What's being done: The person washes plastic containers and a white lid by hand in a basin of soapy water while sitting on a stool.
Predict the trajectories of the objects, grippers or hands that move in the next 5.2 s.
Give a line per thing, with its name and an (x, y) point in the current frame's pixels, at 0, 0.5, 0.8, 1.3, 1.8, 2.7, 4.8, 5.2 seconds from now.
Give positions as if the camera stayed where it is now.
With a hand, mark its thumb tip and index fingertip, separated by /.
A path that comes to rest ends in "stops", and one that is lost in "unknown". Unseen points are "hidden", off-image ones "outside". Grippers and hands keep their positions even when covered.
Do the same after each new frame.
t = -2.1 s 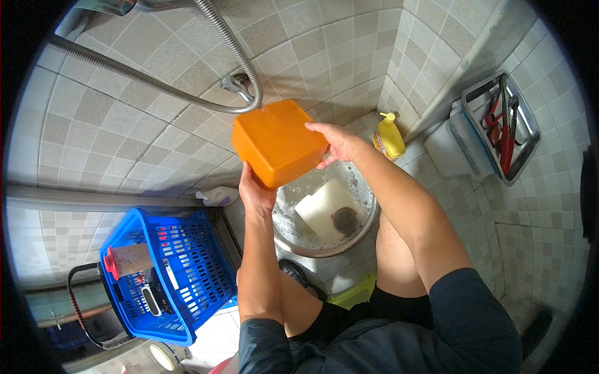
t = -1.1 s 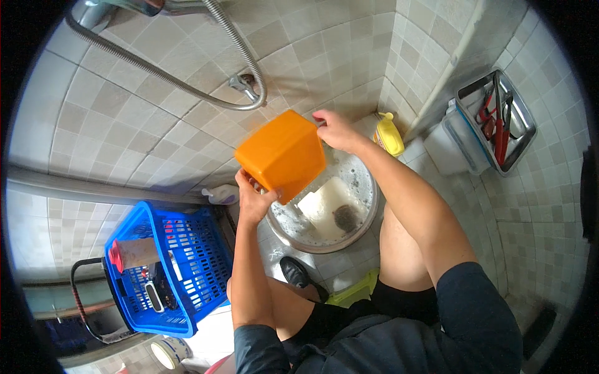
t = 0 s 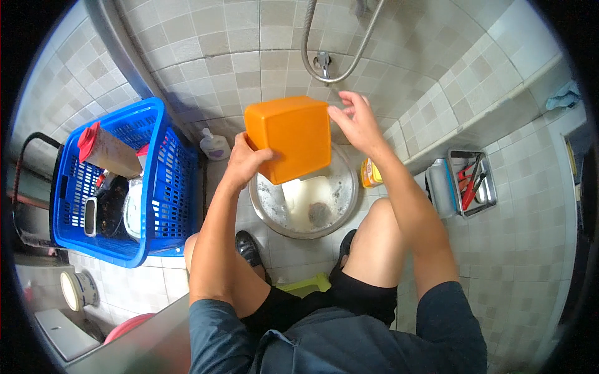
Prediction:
orange plastic container: (289, 137) (308, 136) (308, 138) (316, 145) (322, 154) (321, 155) (346, 143) (344, 156)
left hand: (273, 151)/(259, 134) (277, 141)/(287, 143) (275, 138)/(280, 138) (282, 147)/(286, 131) (292, 160)/(291, 136) (293, 157)/(295, 151) (262, 132)/(263, 139) (269, 136)/(266, 141)
right hand: (330, 110)/(340, 95) (346, 132)/(336, 136) (344, 148)/(334, 145) (349, 164)/(342, 146) (354, 178)/(345, 153) (359, 177)/(347, 152) (385, 145)/(368, 147) (375, 154)/(366, 154)

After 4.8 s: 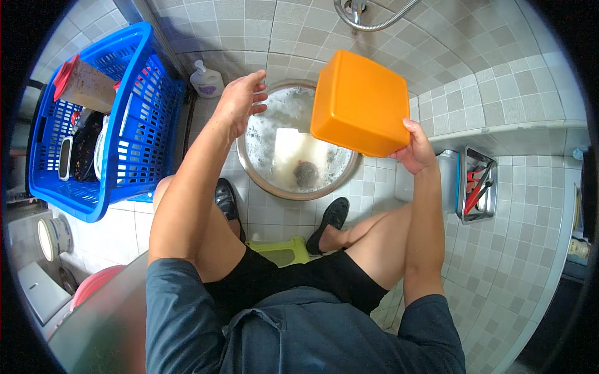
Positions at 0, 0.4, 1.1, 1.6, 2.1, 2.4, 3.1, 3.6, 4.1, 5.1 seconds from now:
orange plastic container: (360, 104) (354, 118) (360, 110) (364, 96) (338, 98) (285, 111) (253, 102) (264, 98) (286, 103) (285, 99)
round steel wool scrubber: (305, 174) (305, 174) (305, 174) (305, 174) (305, 174) (305, 174) (308, 158) (314, 137) (331, 136) (304, 138)
left hand: (263, 69)/(262, 79) (271, 76)/(266, 81) (303, 107)/(298, 111) (337, 139)/(338, 128) (269, 68)/(313, 79) (240, 77)/(261, 77) (217, 73)/(233, 74) (230, 75)/(245, 76) (253, 79)/(272, 77) (246, 76)/(266, 74)
right hand: (406, 119)/(385, 116) (391, 126)/(379, 122) (406, 114)/(384, 109) (410, 110)/(385, 100) (393, 104)/(365, 100) (331, 148)/(324, 155) (309, 163)/(313, 158) (314, 141)/(315, 131) (316, 145)/(323, 133) (314, 139)/(309, 131)

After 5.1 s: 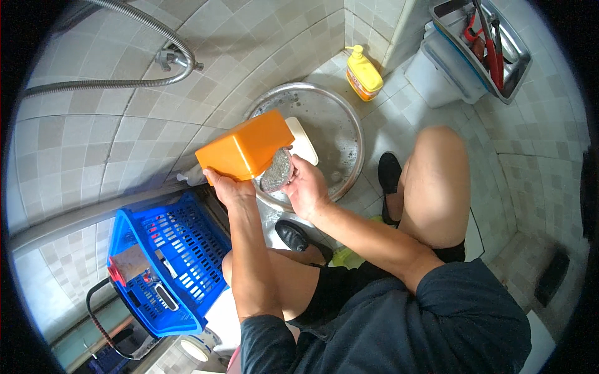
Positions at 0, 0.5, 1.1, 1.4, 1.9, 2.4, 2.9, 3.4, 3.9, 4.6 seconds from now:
orange plastic container: (245, 147) (258, 139) (253, 141) (255, 132) (264, 138) (259, 132) (274, 132) (274, 147) (250, 144) (270, 140)
round steel wool scrubber: (277, 171) (281, 173) (278, 172) (298, 152) (301, 159) (303, 150) (309, 151) (320, 146) (298, 149) hidden
left hand: (201, 170)/(213, 148) (214, 161)/(228, 141) (215, 164)/(224, 147) (208, 162)/(225, 139) (218, 165)/(234, 144) (216, 166)/(232, 143) (256, 161)/(271, 146) (233, 166)/(248, 158) (222, 175)/(237, 160) (225, 160)/(237, 147)
right hand: (288, 160)/(281, 156) (288, 152)/(279, 147) (286, 152)/(276, 147) (295, 135)/(284, 132) (315, 133)/(303, 134) (308, 130)/(295, 126) (316, 134)/(306, 127) (313, 131)/(302, 133) (301, 145)/(292, 139) (310, 143)/(296, 142)

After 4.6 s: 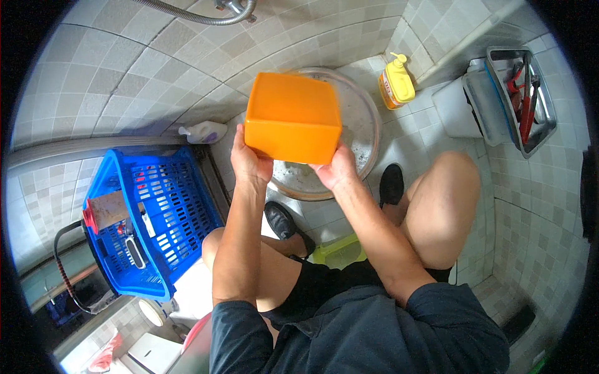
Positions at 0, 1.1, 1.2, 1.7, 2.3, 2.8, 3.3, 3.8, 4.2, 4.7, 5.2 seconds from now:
orange plastic container: (292, 118) (274, 120) (270, 123) (255, 115) (275, 139) (276, 134) (296, 111) (320, 93) (303, 98) (298, 102) (305, 108)
round steel wool scrubber: hidden (322, 149) (312, 154) (293, 168) (288, 171) (283, 173) stops
left hand: (239, 125)/(256, 115) (231, 143)/(245, 132) (225, 144)/(241, 133) (232, 127)/(238, 123) (267, 179)/(270, 177) (266, 174)/(268, 173) (287, 169)/(287, 162) (255, 145)/(245, 135) (246, 134)/(245, 127) (247, 131)/(252, 127) (293, 156)/(297, 141)
right hand: (331, 133)/(317, 128) (320, 139)/(310, 134) (312, 147)/(300, 145) (298, 172)/(299, 169) (346, 141)/(340, 145) (287, 142)/(283, 137) (334, 115)/(332, 108) (369, 130)/(389, 67) (361, 134)/(384, 72) (357, 132)/(374, 68) (343, 135)/(343, 76)

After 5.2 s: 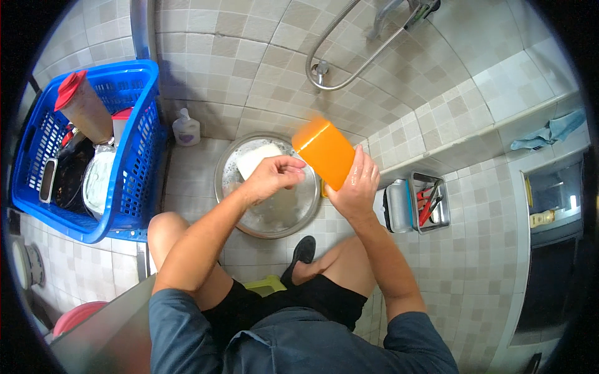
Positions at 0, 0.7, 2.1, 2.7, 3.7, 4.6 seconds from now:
orange plastic container: (327, 152) (309, 156) (311, 168) (320, 164) (322, 164) (324, 175)
left hand: (301, 175)/(302, 169) (287, 156)/(288, 161) (251, 133)/(247, 126) (280, 145)/(276, 130) (270, 152)/(268, 147) (263, 147)/(257, 138)
right hand: (332, 178)/(361, 147) (310, 184)/(339, 151) (320, 196)/(349, 166) (331, 194)/(359, 165) (328, 191)/(358, 164) (336, 193)/(363, 169)

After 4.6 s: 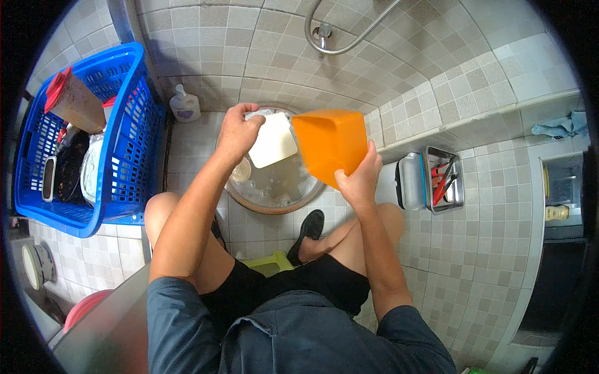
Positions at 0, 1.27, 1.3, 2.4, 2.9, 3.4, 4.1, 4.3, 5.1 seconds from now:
orange plastic container: (330, 146) (419, 94) (423, 94) (449, 88) (446, 89) (444, 91) (436, 92) (434, 92) (370, 126)
right hand: (344, 166)/(373, 141) (423, 150)/(485, 126) (426, 150)/(488, 127) (447, 155)/(510, 134) (446, 152)/(504, 136) (442, 156)/(503, 133) (438, 155)/(496, 134) (438, 154)/(495, 132) (371, 169)/(406, 147)

